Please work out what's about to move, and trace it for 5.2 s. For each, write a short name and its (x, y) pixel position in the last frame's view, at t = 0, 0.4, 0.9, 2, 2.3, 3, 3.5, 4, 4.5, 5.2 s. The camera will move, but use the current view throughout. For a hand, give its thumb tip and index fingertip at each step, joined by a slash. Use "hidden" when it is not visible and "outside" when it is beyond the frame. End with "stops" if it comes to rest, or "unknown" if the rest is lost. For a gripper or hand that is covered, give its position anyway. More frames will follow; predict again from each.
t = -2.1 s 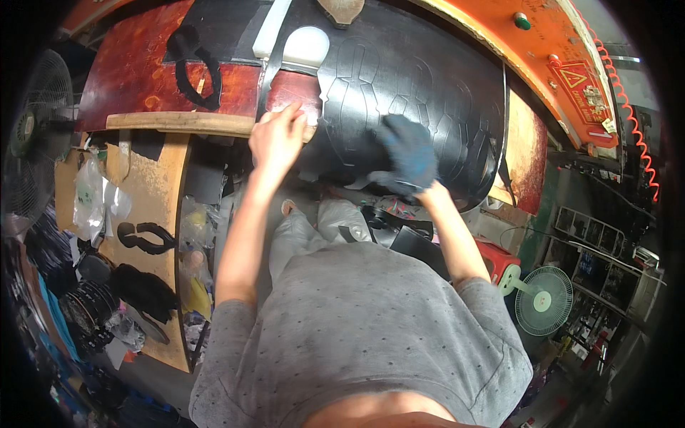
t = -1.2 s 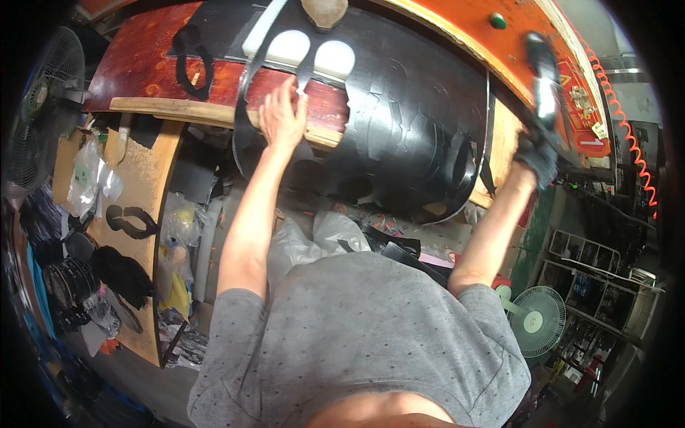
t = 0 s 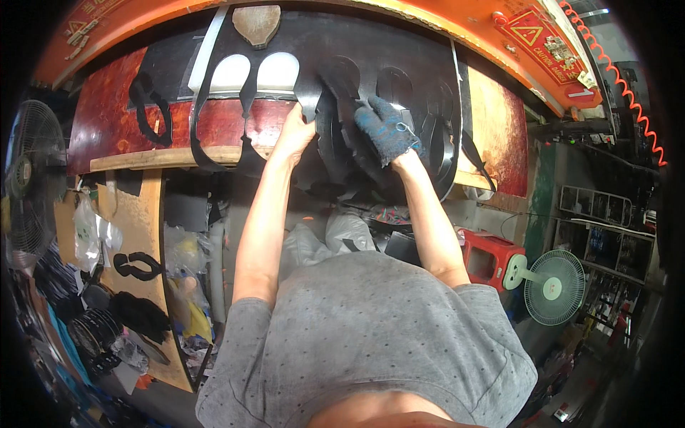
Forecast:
large black sheet with cutouts: (326, 75) (328, 69) (335, 50) (360, 53) (377, 49) (366, 43) stops
bunch of black cut pieces: (359, 118) (351, 111) (442, 126) (513, 141) (437, 110) (413, 110) (435, 120) (412, 100) (422, 122) (423, 139)
left hand: (331, 113)/(321, 96) (321, 115)/(314, 103) (365, 132)/(354, 118) (412, 136)/(403, 128) (419, 122)/(424, 125) (429, 113)/(415, 101) (445, 110)/(431, 97) (416, 84)/(410, 77) (436, 99)/(432, 97) (436, 90)/(438, 98)
right hand: (346, 115)/(362, 100) (340, 125)/(356, 117) (467, 132)/(484, 125) (502, 150)/(514, 146) (416, 148)/(431, 134) (413, 164)/(431, 129) (461, 75)/(457, 62) (402, 166)/(426, 136) (432, 131)/(434, 123) (462, 150)/(464, 148)

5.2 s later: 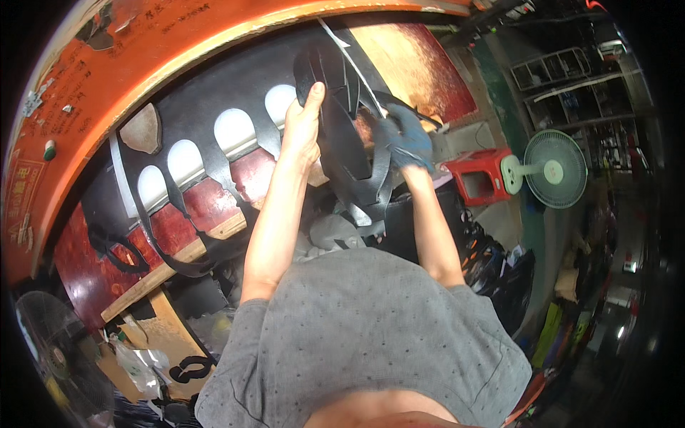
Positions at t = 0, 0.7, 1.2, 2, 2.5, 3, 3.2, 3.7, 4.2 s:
bunch of black cut pieces: (342, 134) (322, 85) (292, 117) (115, 253) (112, 254) hidden hidden hidden (120, 255)
black loop-shaped cut piece: hidden hidden hidden hidden hidden (334, 207) (334, 207) (329, 213) (417, 206)
left hand: (322, 85)/(332, 87) (272, 59)/(288, 71) (239, 99)/(251, 99) (95, 251)/(91, 261) (123, 267)/(119, 269) (95, 279)/(91, 276) (93, 275)/(89, 269) (110, 254)/(102, 249) (399, 234)/(401, 204)
right hand: (385, 118)/(387, 113) (543, 155)/(536, 149) (463, 124)/(461, 136) (372, 234)/(374, 240) (354, 271)/(362, 271) (327, 240)/(331, 244) (328, 234)/(331, 238) (336, 224)/(338, 225) (428, 216)/(422, 211)

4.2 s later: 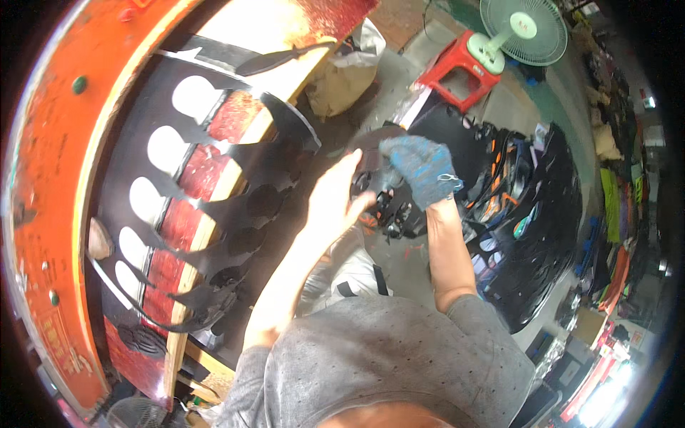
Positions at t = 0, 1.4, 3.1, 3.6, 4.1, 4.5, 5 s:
large black sheet with cutouts: (144, 166) (144, 166) (144, 166) (144, 166) (144, 166) (144, 166) (131, 179)
red wooden sliding board: (198, 177) (198, 177) (198, 177) (198, 177) (198, 177) (198, 177) (187, 238)
bunch of black cut pieces: (142, 339) (142, 339) (136, 313) (173, 369) (270, 388) (278, 384) (279, 389)
black loop-shaped cut piece: (375, 148) (224, 87) hidden hidden hidden hidden hidden
left hand: (368, 194)/(352, 155) (177, 75)/(202, 68) (137, 336)/(140, 336) (175, 402)/(169, 393) (265, 397)/(269, 400) (271, 399)/(277, 409) (163, 300)/(152, 306)
right hand: (394, 154)/(385, 150) (324, 5)/(314, 12) (147, 323)/(150, 322) (175, 391)/(170, 393) (267, 391)/(262, 385) (224, 364)/(221, 351) (126, 228)/(127, 211)

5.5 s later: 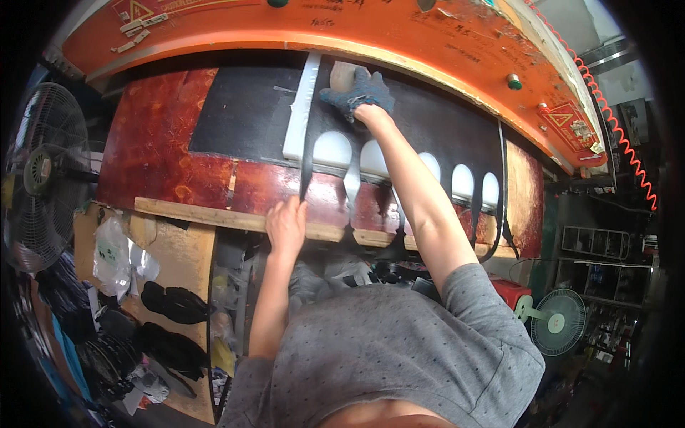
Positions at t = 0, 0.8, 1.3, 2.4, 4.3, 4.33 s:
wooden sole-shaped cutting die: (346, 78) (350, 58) (355, 76) hidden (372, 65) (374, 67)
large black sheet with cutouts: (412, 128) (383, 85) (387, 100) (452, 176) (373, 92) (375, 93)
red wooden sliding board: (337, 198) (307, 142) (311, 170) (446, 208) (314, 133) (315, 132)
left hand: (305, 201)/(296, 205) (323, 195)/(313, 199) (322, 190)/(311, 185) (333, 179)/(322, 182) (362, 195)/(346, 193) (362, 194)/(346, 192)
right hand: (326, 95)/(362, 70) (326, 77)/(353, 57) (423, 106)/(420, 108) (427, 191)/(430, 186) (377, 70)/(392, 62) (388, 70)/(402, 66)

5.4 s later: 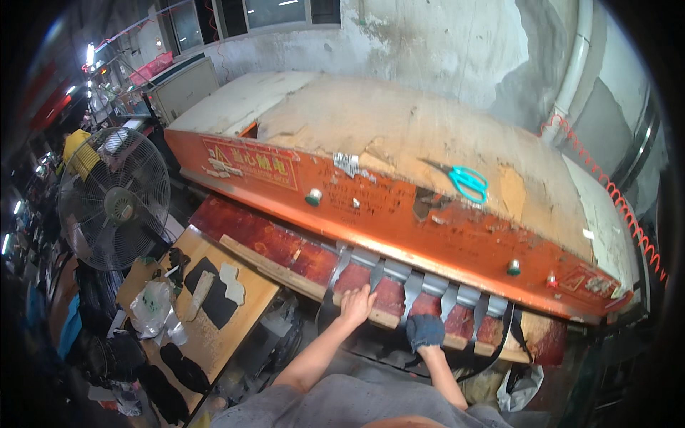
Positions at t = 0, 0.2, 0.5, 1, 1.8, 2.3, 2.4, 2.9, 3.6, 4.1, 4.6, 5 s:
wooden sole-shaped cutting die: hidden hidden (411, 271) (409, 285) (436, 310) (432, 319) (431, 321) (427, 331) (427, 294) (436, 335) stops
large black sheet with cutouts: (415, 284) (416, 283) (416, 290) (398, 329) (405, 323) (402, 364) (396, 373) (396, 337) (393, 317) (403, 332) (387, 356) (389, 354)
red wooden sliding board: (387, 297) (388, 297) (379, 324) (356, 374) (362, 366) (361, 381) (358, 388) (347, 376) (351, 366) stops
left hand: (375, 294)/(366, 294) (373, 295)/(365, 293) (365, 325)/(357, 324) (345, 382)/(334, 384) (346, 369)/(337, 369) (339, 373)/(330, 374) (338, 373)/(329, 374) (325, 375)/(317, 378) (337, 375)/(329, 375) (341, 362)/(332, 361) (344, 362)/(333, 348) (335, 362)/(332, 352)
right hand: (410, 320)/(414, 323) (409, 322)/(413, 326) (415, 325)/(426, 327) (391, 297)/(417, 276) (443, 308)/(452, 305) (448, 406)/(454, 402) (424, 406)/(436, 399) (408, 340)/(444, 329) (406, 311)/(428, 300) (521, 327)/(513, 325) (393, 400)/(412, 392) (401, 396)/(418, 390)

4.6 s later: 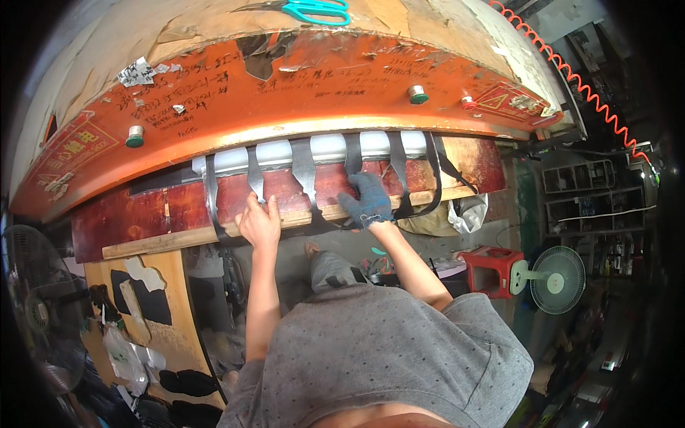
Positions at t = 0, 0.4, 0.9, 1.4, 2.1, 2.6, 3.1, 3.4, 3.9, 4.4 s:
wooden sole-shaped cutting die: (334, 125) (334, 125) (334, 125) (353, 149) (377, 139) hidden hidden hidden (370, 138) (369, 145)
large black sheet with cutouts: (303, 158) (303, 158) (308, 161) (318, 197) (311, 170) (300, 149) (298, 144) (300, 142) (306, 164) (317, 201)
red wooden sliding board: (289, 193) (286, 197) (297, 234) (308, 284) (299, 250) (288, 182) (285, 170) (283, 178) (290, 230) (301, 282)
left hand: (272, 195)/(253, 193) (265, 204)/(255, 198) (284, 248)/(273, 242) (305, 298)/(293, 298) (289, 262)/(276, 259) (268, 188)/(255, 186) (265, 178)/(252, 176) (260, 189)/(254, 182) (272, 261)/(270, 256) (295, 303)/(285, 298)
right hand: (343, 194)/(354, 177) (347, 189)/(357, 177) (351, 173)/(372, 152) (340, 170)/(354, 138) (373, 128)/(385, 116) (365, 129)/(365, 130) (340, 172)/(347, 155) (347, 176)/(349, 170) (382, 199)/(392, 187) (353, 178)/(375, 146)

